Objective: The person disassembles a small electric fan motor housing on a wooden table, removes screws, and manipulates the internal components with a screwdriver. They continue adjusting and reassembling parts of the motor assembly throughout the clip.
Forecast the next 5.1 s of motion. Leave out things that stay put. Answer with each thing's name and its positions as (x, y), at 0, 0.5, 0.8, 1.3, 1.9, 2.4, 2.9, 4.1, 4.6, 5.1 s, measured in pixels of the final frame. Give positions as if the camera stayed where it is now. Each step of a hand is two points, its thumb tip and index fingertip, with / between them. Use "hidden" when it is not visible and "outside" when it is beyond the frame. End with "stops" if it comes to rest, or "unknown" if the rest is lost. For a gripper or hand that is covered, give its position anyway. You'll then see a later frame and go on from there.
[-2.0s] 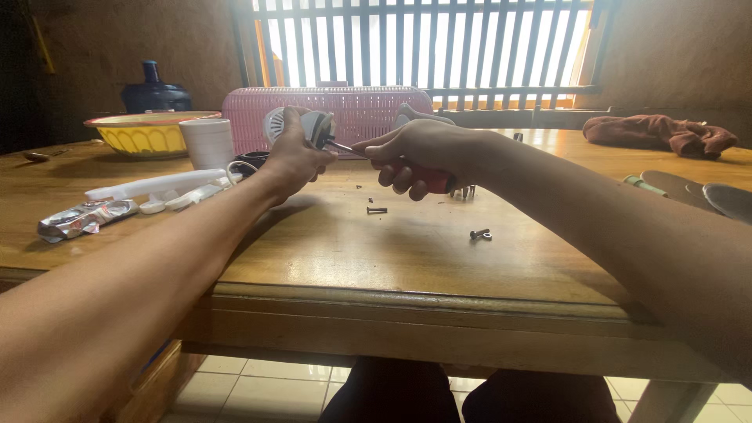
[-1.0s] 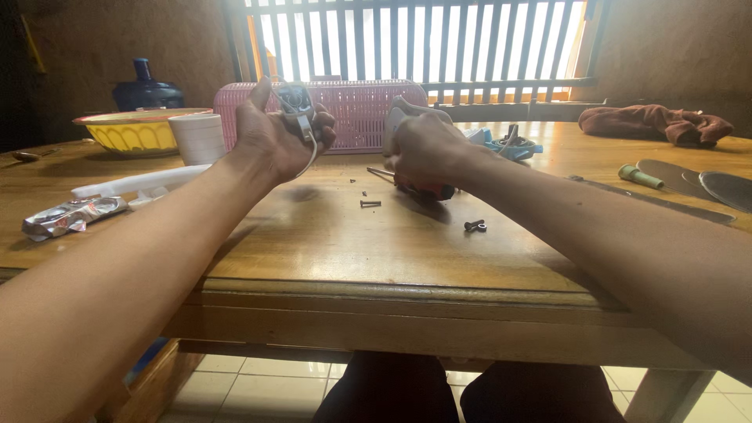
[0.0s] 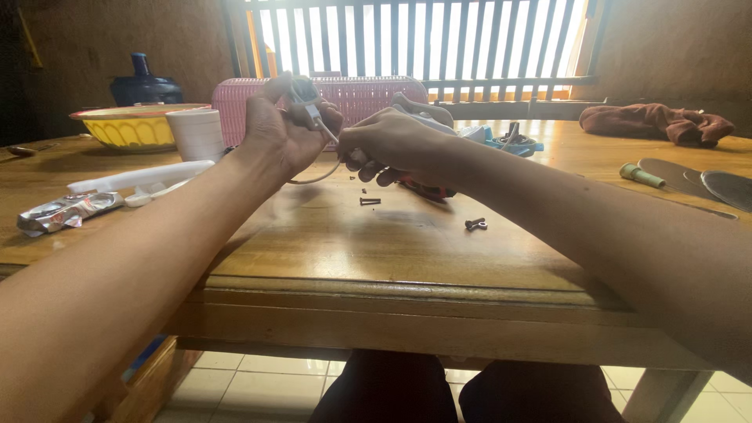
white motor housing with cord: (301, 99) (293, 102) (299, 101) (304, 105) (329, 109) (327, 108) (337, 122) (333, 95) (335, 92) (341, 89)
left hand: (300, 77)/(302, 88) (296, 80)/(287, 93) (305, 82)/(293, 95) (319, 119)/(313, 104) (345, 122)/(343, 107) (347, 130)/(336, 104) (348, 151)/(347, 119) (296, 83)/(296, 83) (294, 94)/(295, 88) (303, 87)/(287, 94)
right hand: (341, 145)/(345, 165) (341, 174)/(346, 192) (339, 156)/(346, 173) (381, 153)/(380, 154) (396, 144)/(403, 149) (429, 120)/(430, 127) (424, 136)/(431, 135) (368, 121)/(371, 97) (352, 120)/(362, 95) (345, 128)/(363, 77)

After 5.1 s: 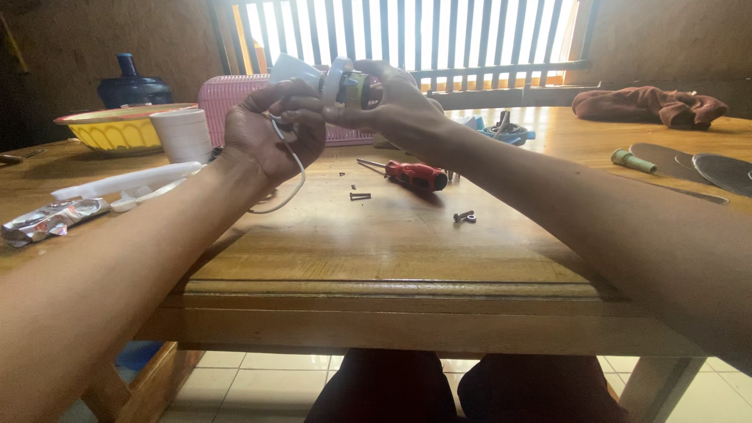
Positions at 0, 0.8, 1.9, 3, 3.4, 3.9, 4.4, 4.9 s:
white motor housing with cord: (325, 86) (342, 89) (339, 105) (352, 103) (351, 114) (353, 116) (353, 116) (347, 110)
small metal motor bracket: (451, 175) (451, 175) (451, 175) (451, 175) (451, 174) (436, 145) (374, 76) (364, 82)
left hand: (286, 85)/(270, 93) (286, 108)/(268, 92) (354, 120)/(341, 128) (371, 118)/(365, 114) (364, 129)/(360, 129) (366, 137)/(368, 132) (364, 138)/(362, 134) (365, 121)/(355, 121)
right hand: (331, 125)/(348, 73) (341, 121)/(358, 44) (330, 142)/(334, 77) (450, 171)/(449, 151) (452, 178)/(451, 154) (441, 160)/(445, 152) (381, 93)/(385, 86) (369, 96)/(381, 93)

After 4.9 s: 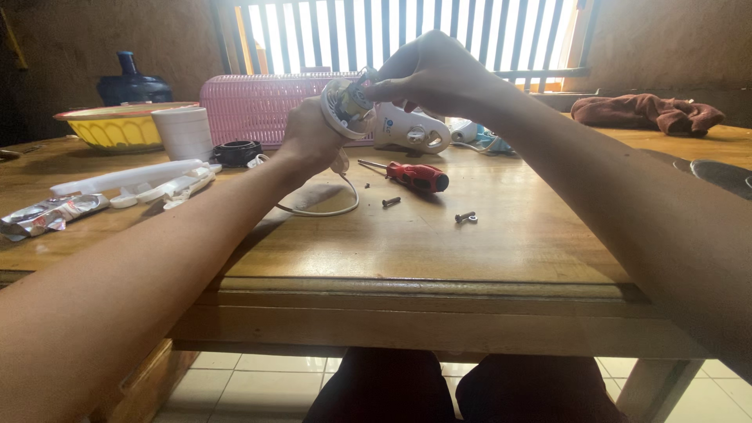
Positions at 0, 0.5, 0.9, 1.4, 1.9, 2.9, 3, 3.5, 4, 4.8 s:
small metal motor bracket: (367, 81) (364, 90) (362, 96) (366, 99) (362, 101) (361, 88) (360, 88) (359, 94) (351, 95) (348, 83)
left hand: (366, 121)/(355, 121) (369, 121)/(358, 119) (370, 121)/(357, 123) (370, 133)/(361, 133) (371, 134)/(366, 133) (374, 125)/(375, 123) (373, 126)/(373, 126) (373, 124)/(374, 129) (367, 119)/(374, 124) (361, 111)/(368, 112)
right hand: (371, 95)/(382, 93) (369, 103)/(376, 99) (361, 116)/(371, 102) (365, 124)/(373, 106) (368, 126)/(367, 96) (368, 105)/(367, 84) (373, 104)/(371, 81) (364, 116)/(361, 87) (355, 115)/(355, 83) (345, 99)/(361, 70)

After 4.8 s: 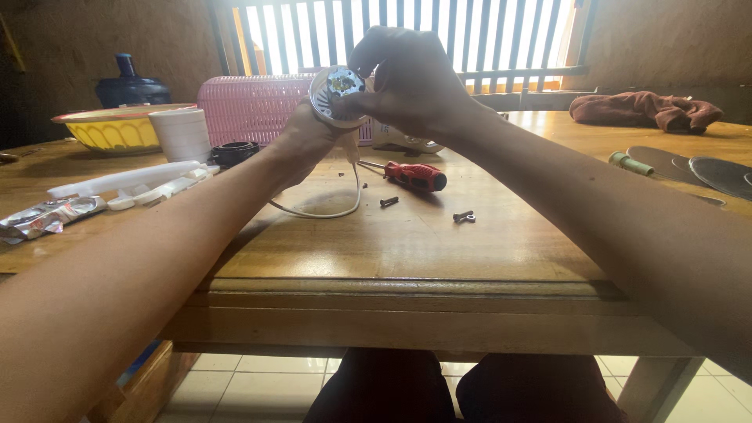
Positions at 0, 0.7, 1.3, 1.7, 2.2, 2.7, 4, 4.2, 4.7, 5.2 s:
white motor housing with cord: (337, 100) (337, 98) (301, 97) (298, 108) (291, 101) (206, 74) (309, 113) (316, 114) (327, 116) (334, 116)
red-handled screwdriver: (407, 175) (407, 175) (407, 175) (436, 138) (461, 161) hidden (449, 164) stops
small metal motor bracket: (344, 83) (343, 84) (306, 87) (304, 99) (296, 90) (211, 56) (314, 102) (321, 105) (333, 106) (340, 106)
tiny screw: (364, 186) (364, 186) (364, 186) (364, 186) (364, 186) (364, 186) (364, 186) (365, 186) (375, 115) (359, 100)
left hand: (359, 111)/(366, 112) (359, 113)/(367, 112) (304, 107)/(322, 109) (310, 121)/(311, 122) (298, 110)/(307, 112) (233, 101)/(235, 85) (311, 129)/(324, 132) (318, 125)/(331, 128) (332, 131)/(339, 130) (342, 131)/(348, 134)
right hand: (342, 100)/(357, 71) (338, 104)/(343, 75) (388, 156)/(412, 159) (412, 140)/(443, 145) (424, 149)/(445, 146) (312, 168)/(287, 164) (376, 175)/(369, 169) (363, 185)/(356, 180) (374, 119)/(374, 123) (362, 92)/(361, 96)

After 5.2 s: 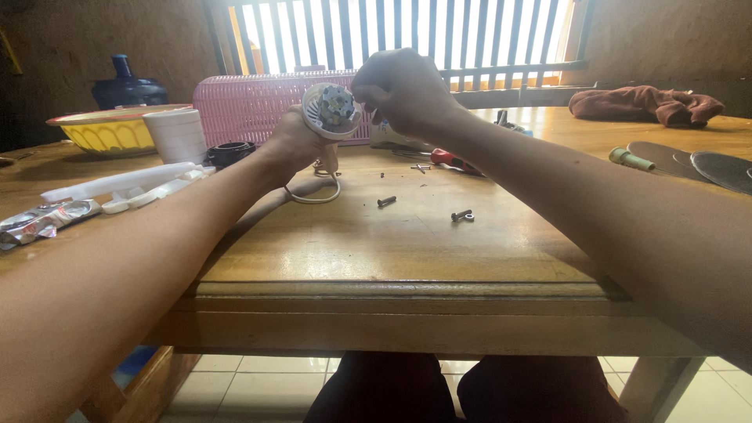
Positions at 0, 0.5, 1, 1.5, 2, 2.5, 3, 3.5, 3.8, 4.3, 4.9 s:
left hand: (339, 129)/(345, 131) (340, 128)/(345, 132) (342, 129)/(346, 131) (341, 129)/(346, 132) (344, 132)/(349, 134) (343, 141)/(349, 134) (340, 149)/(347, 137) (343, 132)/(349, 136) (344, 134)/(349, 138) (347, 129)/(350, 135) (346, 140)/(352, 136)
right hand: (358, 88)/(357, 93) (348, 97)/(353, 101) (350, 99)/(353, 100) (352, 106)/(362, 101) (355, 93)/(352, 92) (351, 89)/(354, 91) (350, 89)/(352, 93) (347, 97)/(356, 97) (359, 104)/(356, 103) (352, 96)/(355, 99) (351, 94)/(366, 92)

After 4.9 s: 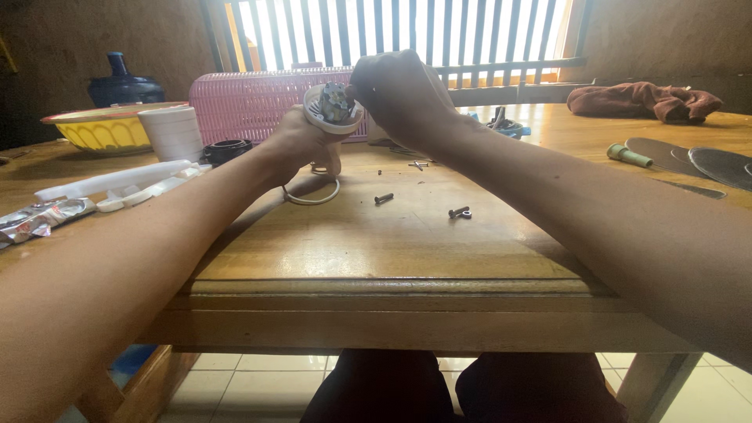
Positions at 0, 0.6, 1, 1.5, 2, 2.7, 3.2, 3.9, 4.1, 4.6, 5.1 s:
small metal motor bracket: (336, 96) (333, 91) (330, 90) (335, 94) (333, 93) (335, 78) (338, 72) (332, 89) (332, 90) (334, 89) (330, 80)
left hand: (343, 138)/(350, 133) (346, 113)/(363, 119) (349, 115)/(353, 118) (342, 125)/(353, 132) (346, 122)/(357, 127) (347, 120)/(358, 128) (345, 116)/(360, 121) (350, 117)/(362, 121) (350, 117)/(362, 123) (346, 115)/(359, 122) (345, 116)/(349, 121)
right hand: (348, 91)/(364, 89) (365, 78)/(361, 78) (350, 92)/(359, 101) (353, 92)/(359, 101) (346, 95)/(356, 98) (355, 79)/(360, 87) (365, 73)/(367, 86) (348, 88)/(357, 96) stops

